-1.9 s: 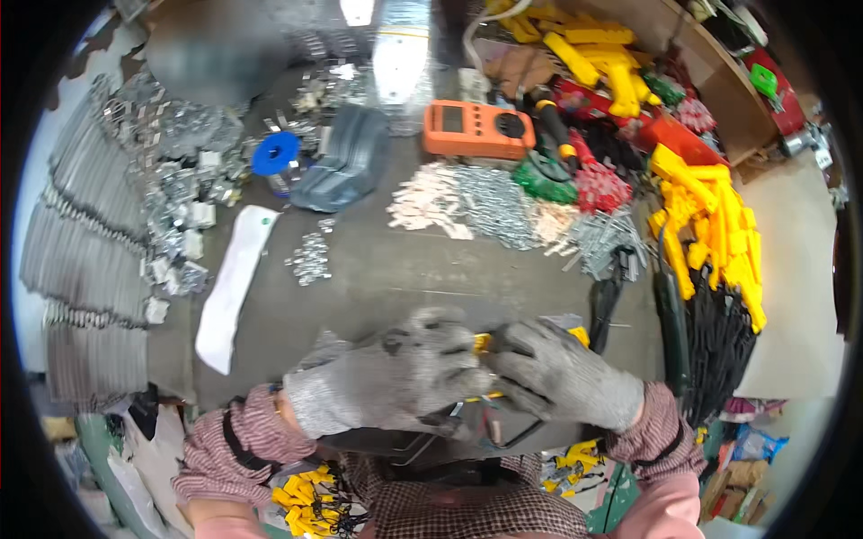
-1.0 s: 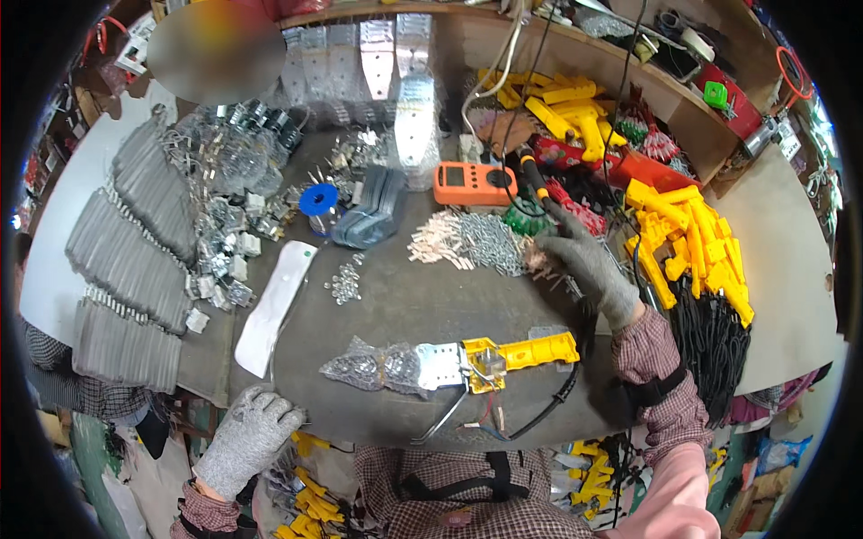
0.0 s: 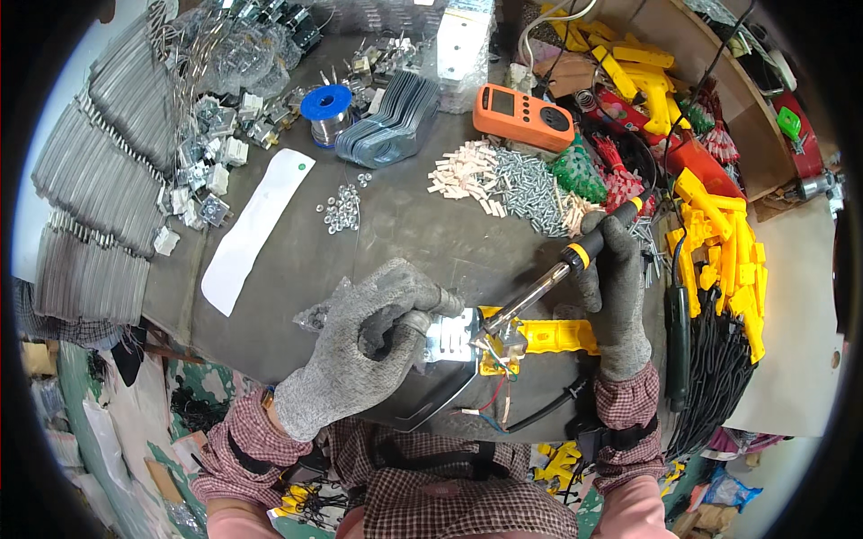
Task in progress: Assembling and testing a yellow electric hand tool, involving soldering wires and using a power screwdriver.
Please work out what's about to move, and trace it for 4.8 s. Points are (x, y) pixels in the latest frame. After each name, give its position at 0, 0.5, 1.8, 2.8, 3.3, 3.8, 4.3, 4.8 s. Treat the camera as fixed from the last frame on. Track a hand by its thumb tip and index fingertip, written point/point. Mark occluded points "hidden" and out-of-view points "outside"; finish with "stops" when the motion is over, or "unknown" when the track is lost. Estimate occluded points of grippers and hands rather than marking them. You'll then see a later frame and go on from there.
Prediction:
black and yellow soldering iron: (577, 255) (566, 258) (605, 328) (602, 329) (606, 326) (654, 320) (646, 321) (620, 376)
left hand: (418, 317)/(442, 307) (419, 321)/(440, 311) (468, 414)/(491, 384) (466, 410)/(494, 370) (474, 399)/(504, 369) (451, 396)/(479, 379) (427, 404)/(463, 389) (423, 438)/(445, 424)
right hand: (602, 246)/(586, 232) (601, 223)/(576, 227) (638, 296)/(612, 300) (636, 297)/(610, 301) (639, 297)/(613, 303) (681, 302)/(656, 303) (679, 303)/(655, 298) (657, 368)/(631, 361)

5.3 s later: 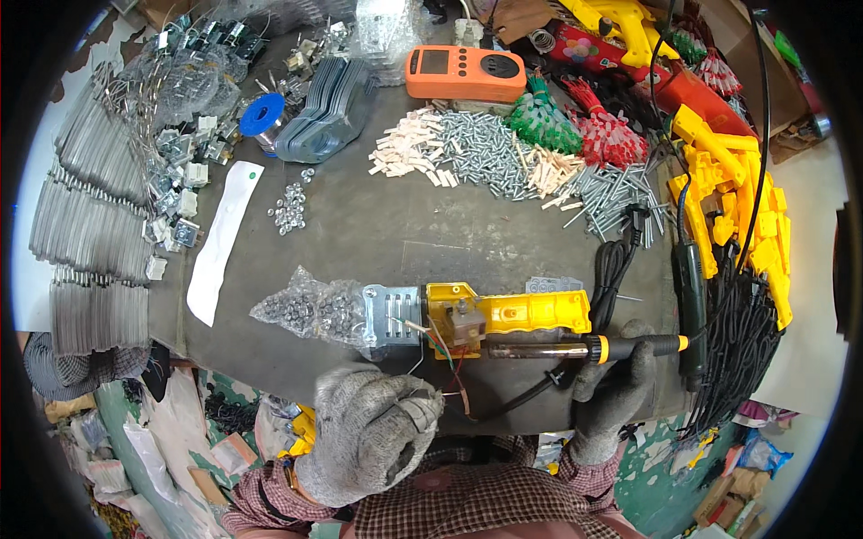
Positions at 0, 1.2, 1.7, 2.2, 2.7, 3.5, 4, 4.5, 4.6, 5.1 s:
black and yellow soldering iron: (599, 349) (597, 341) (587, 341) (585, 343) (589, 344) (588, 347) (588, 353) (586, 355) (587, 358) (586, 363)
thin strand of solder wire: hidden hidden (283, 333) (282, 277) (281, 281) (285, 278) (288, 274) (289, 275) (287, 276) (294, 271)
left hand: (427, 418)/(433, 404) (371, 397)/(392, 358) (441, 345)/(446, 307) (441, 364)/(457, 319) (438, 386)/(459, 351) (435, 386)/(476, 344) (436, 391)/(472, 337) (439, 387)/(476, 328) (439, 383)/(476, 322) (438, 378)/(477, 315)
right hand: (651, 345)/(621, 331) (645, 329)/(619, 323) (641, 328)/(609, 319) (639, 321)/(613, 318) (639, 323)/(613, 318) (637, 331)/(612, 324) (638, 343)/(611, 332) (641, 345)/(609, 336) (639, 351)/(610, 341) (639, 355)/(617, 334)

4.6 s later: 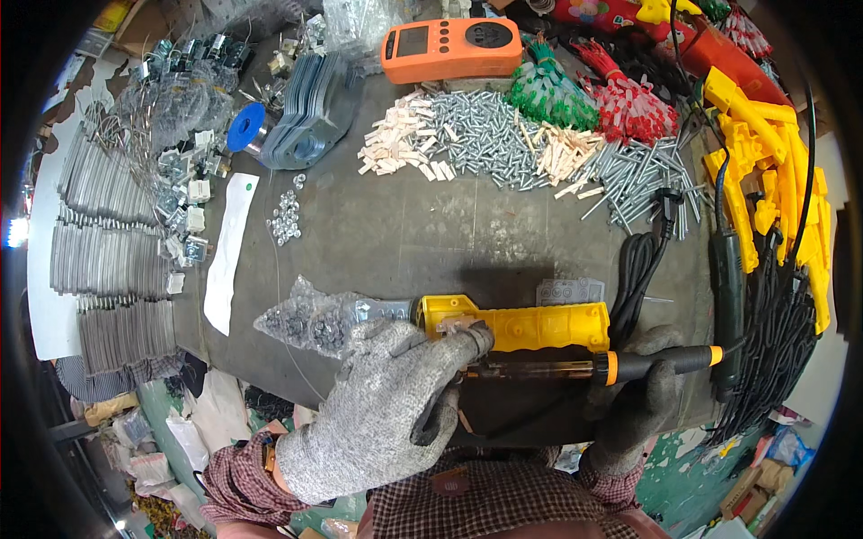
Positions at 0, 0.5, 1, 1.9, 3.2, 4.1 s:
right hand: (663, 366)/(635, 348) (662, 371)/(642, 341) (677, 367)/(661, 353) (672, 374)/(658, 340) (673, 369)/(649, 349) (660, 375)/(657, 334)

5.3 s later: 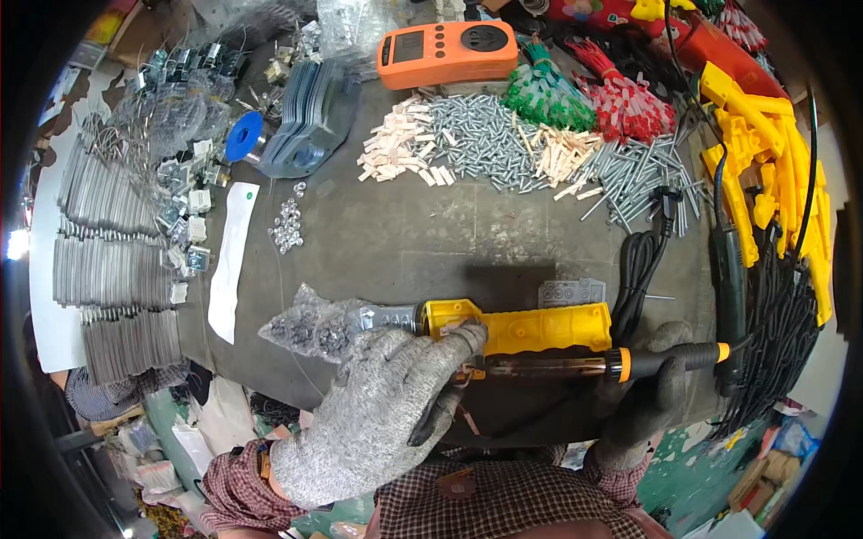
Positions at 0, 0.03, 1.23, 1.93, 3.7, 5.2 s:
left hand: (440, 400)/(476, 329) (440, 400)/(474, 329) (438, 418)/(459, 404) (438, 431)/(470, 401) (416, 400)/(434, 383) (449, 417)/(473, 389)
right hand: (672, 362)/(647, 347) (670, 362)/(641, 350) (662, 359)/(639, 342) (660, 365)/(642, 343) (670, 390)/(656, 349) (662, 399)/(649, 355)

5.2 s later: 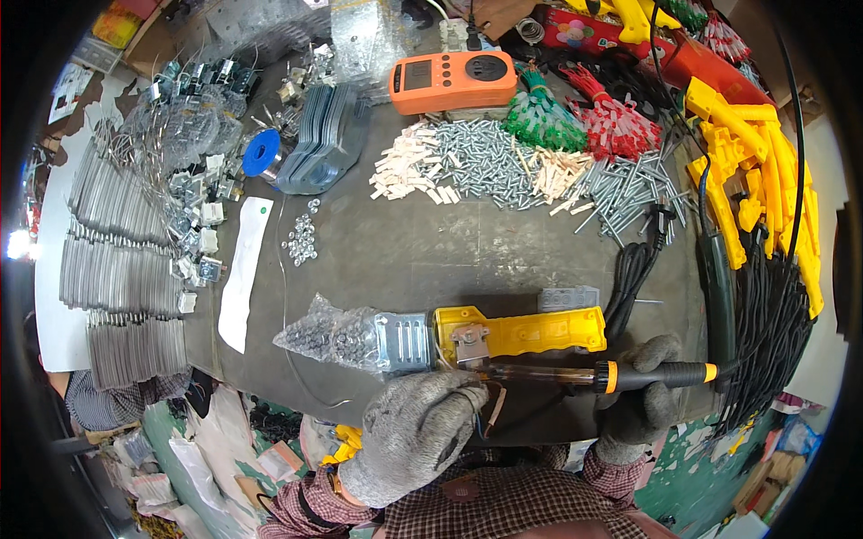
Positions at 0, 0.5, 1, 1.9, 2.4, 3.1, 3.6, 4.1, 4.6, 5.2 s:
black and yellow soldering iron: (607, 377) (600, 385) (599, 384) (628, 383) (662, 156) (536, 43) stops
left hand: (457, 421)/(480, 393) (461, 416)/(462, 384) (457, 421)/(454, 384) (465, 419)/(462, 371) (465, 406)/(459, 363) (470, 410)/(466, 367) (462, 425)/(466, 377) (450, 423)/(448, 382) stops
right hand: (656, 394)/(643, 356) (645, 395)/(641, 355) (651, 386)/(640, 361) (681, 383)/(667, 354) (696, 225)/(684, 176) (555, 282)/(540, 221) (489, 373)/(464, 310) (485, 379)/(466, 318) stops

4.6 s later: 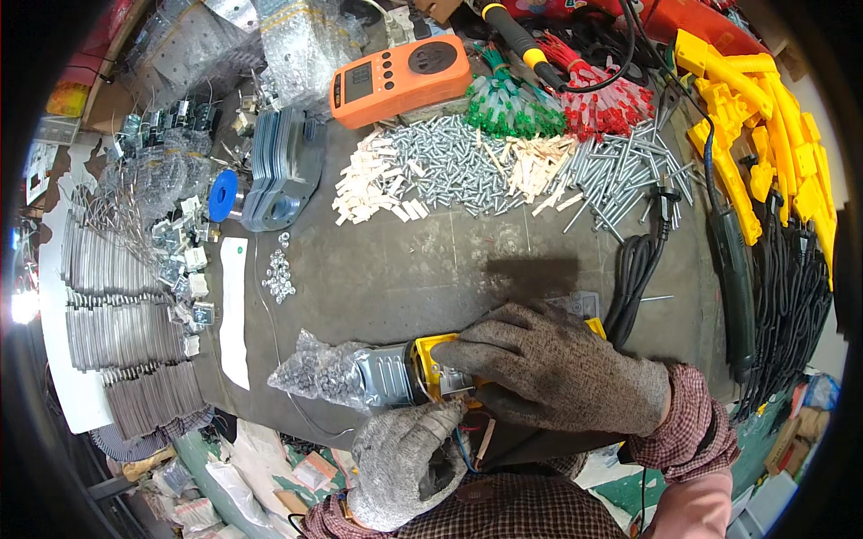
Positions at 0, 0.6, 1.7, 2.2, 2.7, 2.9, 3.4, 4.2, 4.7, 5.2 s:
left hand: (458, 449)/(450, 411) (458, 455)/(448, 410) (456, 422)/(453, 407) (452, 437)/(446, 426) (452, 436)/(454, 421) (447, 445)/(448, 430) (454, 433)/(457, 421) (431, 449)/(444, 435) (422, 414)/(429, 386) (414, 434)/(451, 407)
right hand: (476, 406)/(453, 345) (478, 402)/(453, 346) (476, 404)/(451, 353) (475, 408)/(445, 358) (478, 413)/(449, 361) (476, 411)/(447, 363) (478, 411)/(450, 361) (473, 408)/(466, 379) (476, 406)/(447, 362) (474, 398)/(456, 360)

